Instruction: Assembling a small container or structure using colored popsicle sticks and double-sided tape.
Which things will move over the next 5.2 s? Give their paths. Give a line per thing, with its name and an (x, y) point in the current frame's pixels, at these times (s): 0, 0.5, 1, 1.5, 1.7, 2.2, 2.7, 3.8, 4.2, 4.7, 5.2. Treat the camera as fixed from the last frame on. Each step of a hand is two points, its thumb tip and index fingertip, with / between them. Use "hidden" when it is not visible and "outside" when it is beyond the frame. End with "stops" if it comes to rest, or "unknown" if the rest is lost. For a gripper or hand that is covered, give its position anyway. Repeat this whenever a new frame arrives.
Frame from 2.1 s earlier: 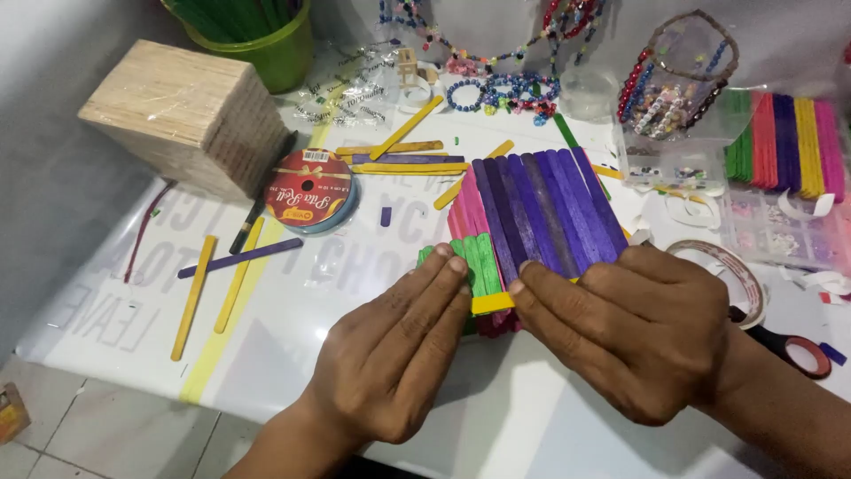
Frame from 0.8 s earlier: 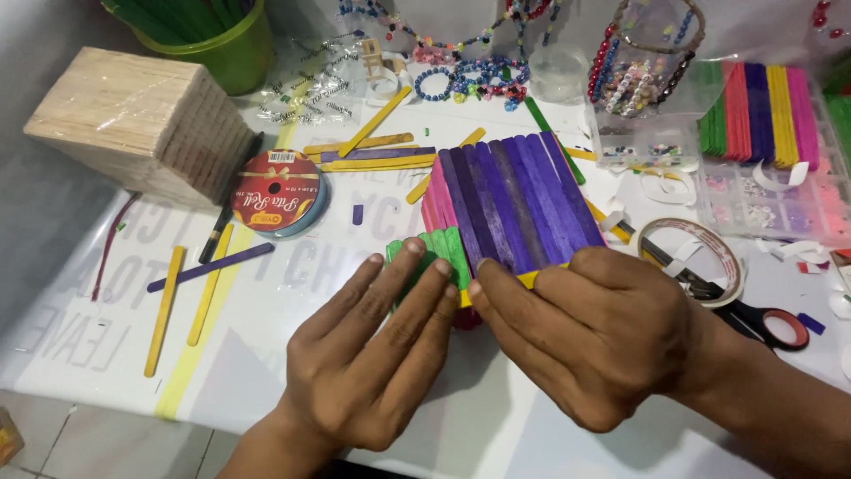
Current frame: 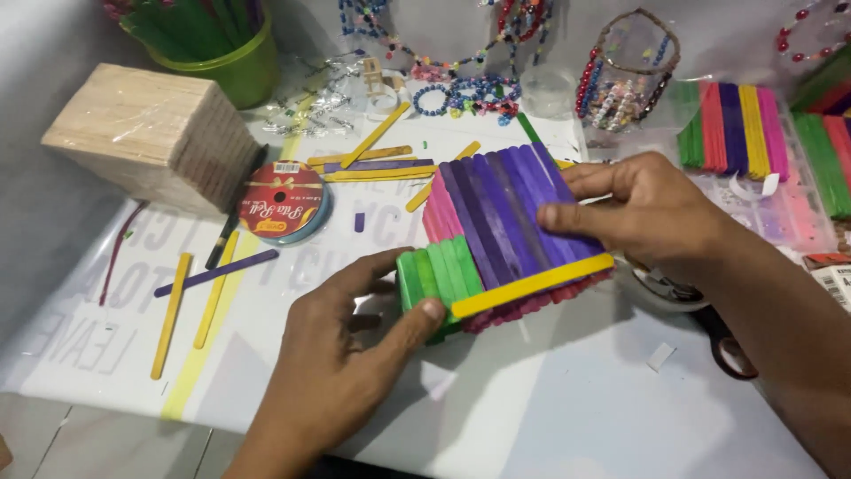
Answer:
multicolored popsicle stick container: (503, 242) (464, 260) (457, 263) (469, 253) (470, 252) (461, 266) (461, 266) (496, 273) (503, 275) (490, 399) (490, 399)
left hand: (436, 304)/(425, 256) (407, 330)/(404, 321) (403, 362)/(317, 192) (420, 362)/(337, 188) (422, 357)/(344, 191) (342, 386)/(193, 244) (457, 380)/(433, 273) (413, 305)/(409, 205) (423, 299)/(419, 220) (396, 268)/(403, 214) unknown
right hand: (542, 222)/(540, 207) (565, 292)/(572, 246) (607, 293)/(613, 241) (586, 313)/(540, 249) (577, 310)/(551, 262) (797, 185)/(749, 106) outside/(521, 470) (539, 273)/(531, 237) (539, 290)/(535, 269) (585, 249)/(579, 231) outside/(484, 325)

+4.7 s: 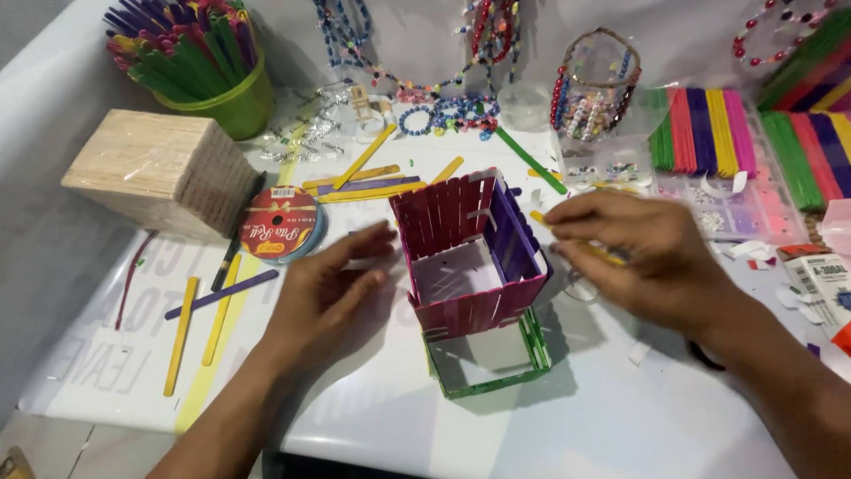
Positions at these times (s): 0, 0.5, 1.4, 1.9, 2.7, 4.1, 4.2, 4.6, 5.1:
multicolored popsicle stick container: (473, 279) (473, 279) (473, 279) (473, 279) (477, 279) (475, 300) (478, 299) (469, 293) (448, 287)
right hand: (555, 250)/(547, 234) outside/(423, 318) outside/(279, 247) (534, 257)/(597, 136) (530, 342)/(508, 292) (599, 355)/(562, 243) (599, 374)/(559, 241) (579, 405)/(543, 229) (542, 378)/(527, 229)

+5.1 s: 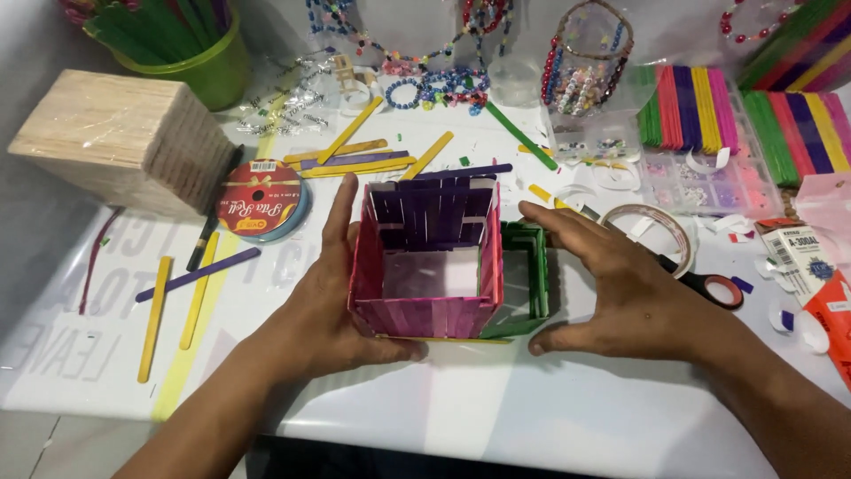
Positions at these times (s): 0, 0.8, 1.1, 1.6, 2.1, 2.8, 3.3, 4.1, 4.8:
left hand: (419, 355)/(342, 178) (418, 347)/(339, 182) (421, 353)/(363, 190) (399, 347)/(336, 172) (398, 341)/(357, 184) (403, 345)/(348, 181) (408, 343)/(346, 182) stops
right hand: (537, 353)/(523, 205) (528, 348)/(522, 205) (525, 359)/(524, 200) (514, 344)/(526, 197) (513, 350)/(520, 201) (526, 350)/(517, 256) (522, 338)/(511, 254) (517, 325)/(505, 281) (514, 347)/(517, 293)

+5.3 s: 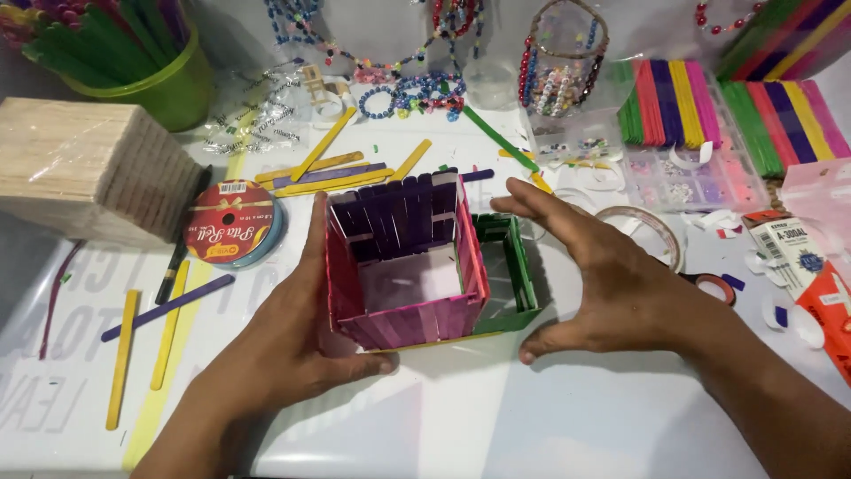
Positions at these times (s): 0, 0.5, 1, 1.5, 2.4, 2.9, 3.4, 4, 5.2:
multicolored popsicle stick container: (425, 262) (426, 265) (429, 262) (426, 265) (446, 259) (444, 258) (444, 262) (457, 256) (441, 260)
left hand: (391, 368)/(316, 193) (353, 295)/(277, 175) (322, 268)/(304, 186) (373, 306)/(328, 191) (365, 302)/(348, 208) (369, 301)/(365, 208) (367, 299)/(370, 219) (364, 302)/(364, 222) (346, 316)/(313, 140)
right hand: (525, 365)/(515, 181) (537, 374)/(508, 209) (541, 367)/(511, 212) (543, 319)/(503, 222) (522, 318)/(519, 226) (511, 306)/(495, 262) (506, 309)/(505, 287) (516, 318)/(515, 293) (550, 348)/(520, 234)

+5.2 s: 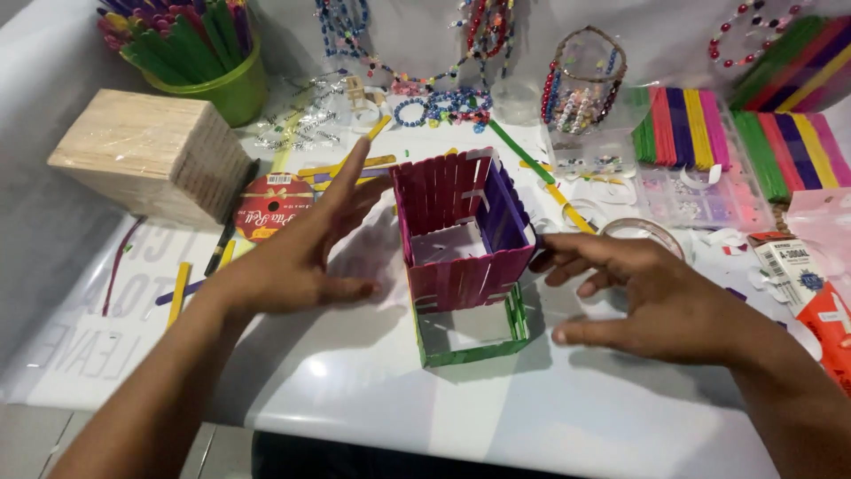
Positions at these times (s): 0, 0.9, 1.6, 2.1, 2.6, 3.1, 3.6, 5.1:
multicolored popsicle stick container: (464, 253) (445, 259) (415, 251) (427, 252) (426, 254) (429, 245) (423, 253) (426, 228)
left hand: (378, 295)/(363, 137) (404, 322)/(396, 148) (391, 350)/(333, 180) (381, 342)/(314, 176) (382, 337)/(316, 181) (364, 365)/(309, 185) (371, 342)/(358, 213) (384, 320)/(318, 178)
right hand: (560, 339)/(538, 233) (549, 370)/(526, 223) (487, 350)/(493, 206) (484, 339)/(482, 205) (482, 339)/(480, 209) (494, 278)/(519, 189) (493, 298)/(502, 212) (471, 324)/(476, 235)

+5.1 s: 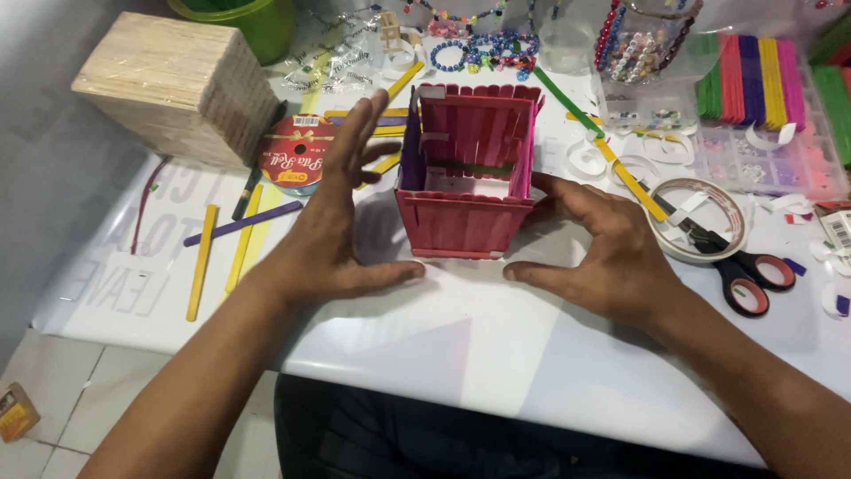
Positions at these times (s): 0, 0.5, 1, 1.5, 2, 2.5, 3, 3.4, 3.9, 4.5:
multicolored popsicle stick container: (468, 176) (476, 172) (483, 169) (483, 169) (483, 169) (497, 175) (493, 167) (524, 176) (500, 220) (496, 219)
yellow popsicle stick: (630, 180) (630, 180) (630, 180) (629, 171) (694, 153) (648, 189) (670, 150) (686, 169) (596, 304) (603, 263)
left hand: (424, 268)/(364, 106) (430, 269)/(396, 127) (422, 269)/(370, 122) (498, 248)/(504, 159) (455, 234)/(415, 182) (514, 273)/(469, 205) (482, 195)/(462, 188) (537, 109)/(543, 118) (526, 157)/(524, 167) (526, 153)/(518, 164)
right hand: (508, 281)/(521, 186) (504, 259)/(520, 203) (644, 166)/(652, 129) (635, 204)/(647, 187) (743, 172)/(734, 162) (709, 203)/(692, 193) (701, 190)/(689, 182) (751, 196)/(720, 185) (631, 277)/(626, 295) (629, 264)/(628, 263)

